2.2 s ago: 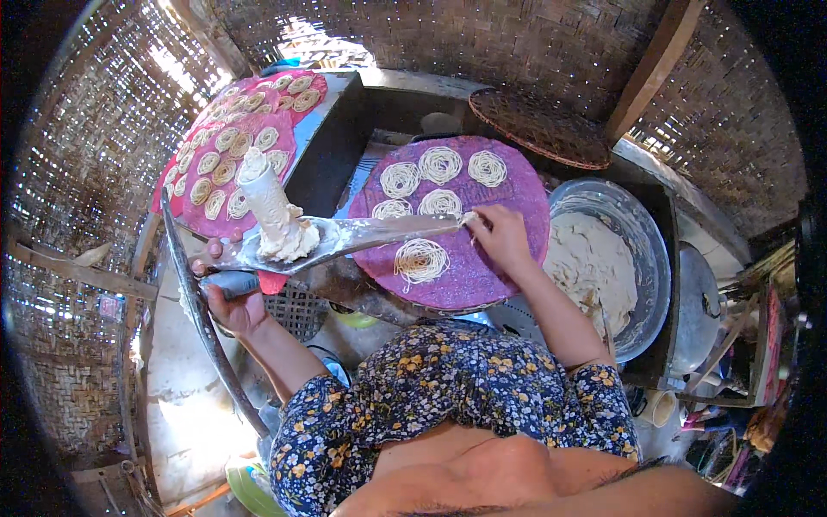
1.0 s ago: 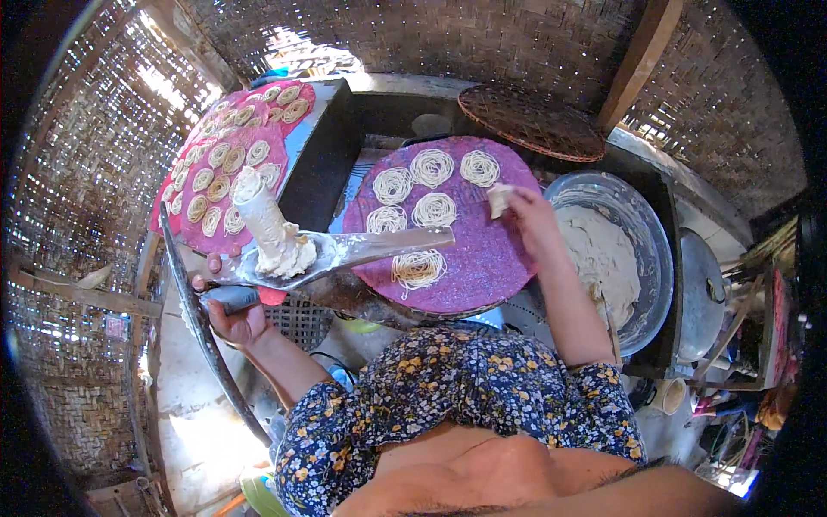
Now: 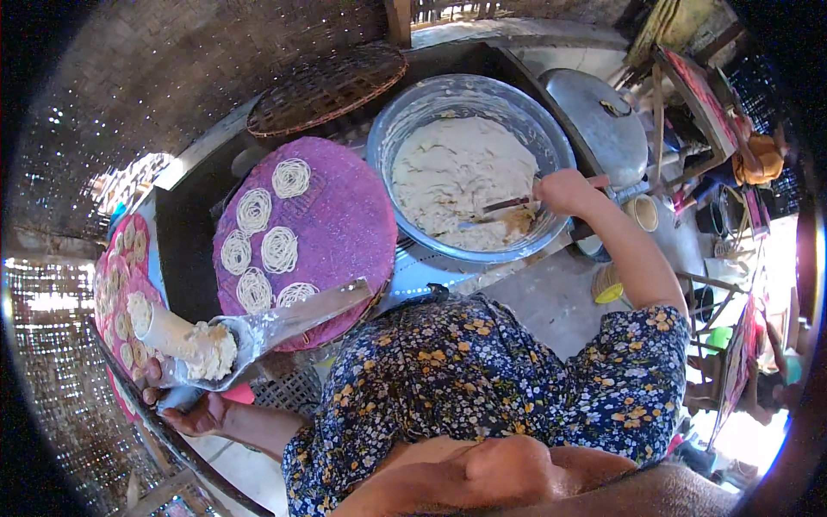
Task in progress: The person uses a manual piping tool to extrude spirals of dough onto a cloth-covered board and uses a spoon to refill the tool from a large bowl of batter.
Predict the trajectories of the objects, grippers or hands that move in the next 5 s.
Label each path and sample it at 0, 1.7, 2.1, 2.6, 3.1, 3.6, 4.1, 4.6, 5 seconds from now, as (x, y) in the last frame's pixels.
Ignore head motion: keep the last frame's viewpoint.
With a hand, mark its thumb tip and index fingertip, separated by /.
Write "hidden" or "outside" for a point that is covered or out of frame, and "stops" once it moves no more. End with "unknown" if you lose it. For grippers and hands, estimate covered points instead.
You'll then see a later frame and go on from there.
dark wooden press handle with metal barrel: (162, 420) (176, 351) (177, 350) (200, 293) (400, 170) (405, 141) (406, 136) (365, 126) (408, 138)
wooden press plunger with handle: (226, 345) (314, 295) (317, 299) (331, 272) (435, 207) (390, 175) (404, 187) (415, 181) (448, 182)
long-handled spoon: (519, 202) (509, 205) (479, 228) (506, 203) (486, 169) (460, 169) (475, 144) (541, 77) (391, 145)
left hand: (164, 414)/(151, 393) (239, 316)/(211, 282) (234, 339)/(209, 305) (268, 290)/(239, 256) (416, 165)/(399, 123) (415, 152)/(399, 134) (408, 143)/(396, 130) (375, 118)/(384, 105) (416, 131)/(420, 108)
right hand: (548, 202)/(546, 200) (533, 205)/(530, 204) (486, 229)/(485, 225) (523, 201)/(518, 205) (525, 153)/(503, 139) (463, 149)/(458, 132) (551, 100)/(561, 79) (555, 98)/(560, 88) (456, 151)/(457, 146)

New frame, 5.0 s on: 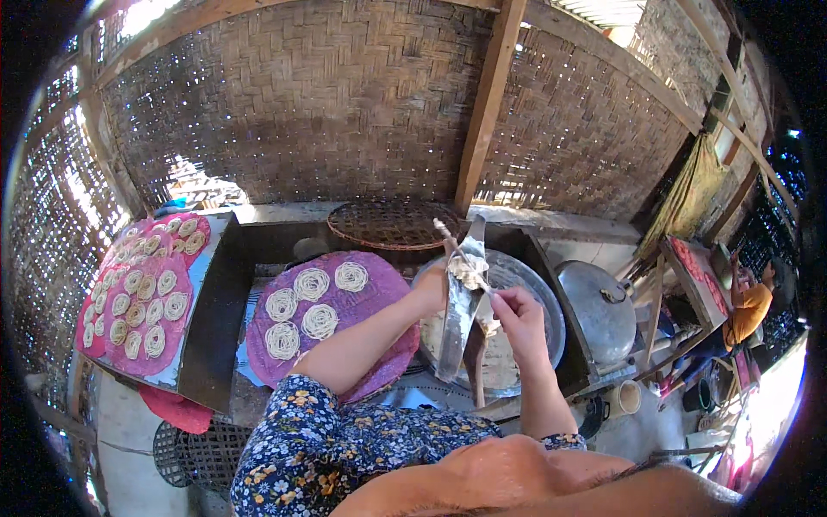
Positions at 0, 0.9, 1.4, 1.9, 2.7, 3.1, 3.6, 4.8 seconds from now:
dark wooden press handle with metal barrel: (463, 284) (468, 279) (439, 255) (398, 242) (369, 220) (453, 335) (394, 235) (391, 273)
wooden press plunger with handle: (479, 323) (480, 325) (461, 322) (422, 329) (450, 304) (503, 278) (476, 306) (474, 309)
long-handled spoon: (476, 274) (506, 283) (504, 305) (478, 314) (491, 344) (499, 321) (496, 320) (492, 301)
left hand: (471, 281)/(477, 267) (467, 283)/(465, 266) (449, 254)/(457, 242) (391, 262)/(406, 256) (395, 252)/(399, 227) (454, 314)/(459, 291) (422, 255)/(429, 234) (436, 312)/(435, 285)
right hand: (496, 298)/(496, 297) (518, 301)/(527, 297) (526, 313)/(531, 310) (477, 324)/(482, 316) (499, 353)/(508, 349) (507, 333)/(512, 329) (503, 336)/(510, 330) (505, 325)/(499, 324)

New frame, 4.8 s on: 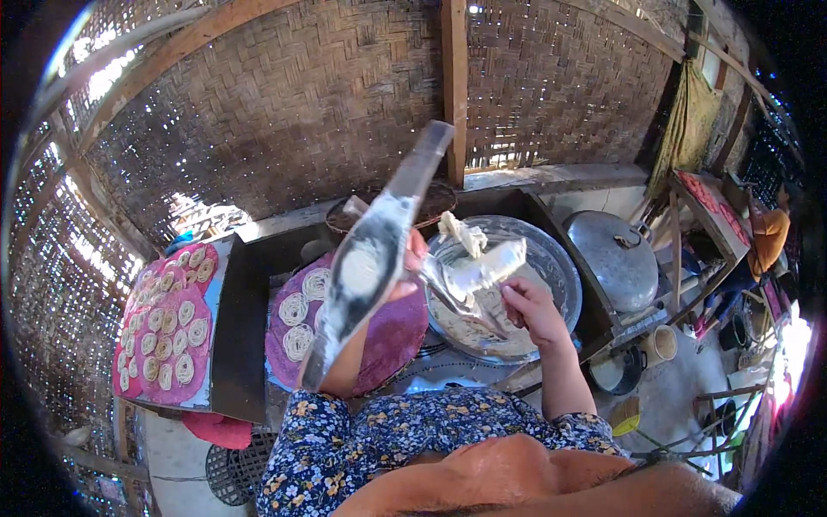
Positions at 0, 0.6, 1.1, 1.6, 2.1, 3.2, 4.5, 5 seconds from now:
dark wooden press handle with metal barrel: (364, 262) (355, 240) (376, 288) (384, 287) (376, 266) (373, 316) (369, 310) (414, 306)
wooden press plunger with handle: (455, 282) (447, 280) (492, 290) (418, 259) (427, 224) (382, 281) (379, 279) (431, 288)
long-handled spoon: (488, 269) (523, 280) (516, 297) (506, 319) (494, 345) stops
left hand: (418, 292)/(410, 265) (404, 271)/(400, 240) (401, 293)/(402, 230) (395, 315)/(391, 296) (389, 294)/(385, 261) (275, 236)/(290, 239) (256, 241)/(272, 235) (402, 306)/(407, 305)
right hand: (506, 290)/(500, 291) (531, 295)/(531, 292) (534, 291)/(468, 284) (438, 335)/(436, 251) (462, 321)/(428, 260) (471, 313)/(456, 315) (495, 333)/(475, 306) (486, 335)/(466, 313)

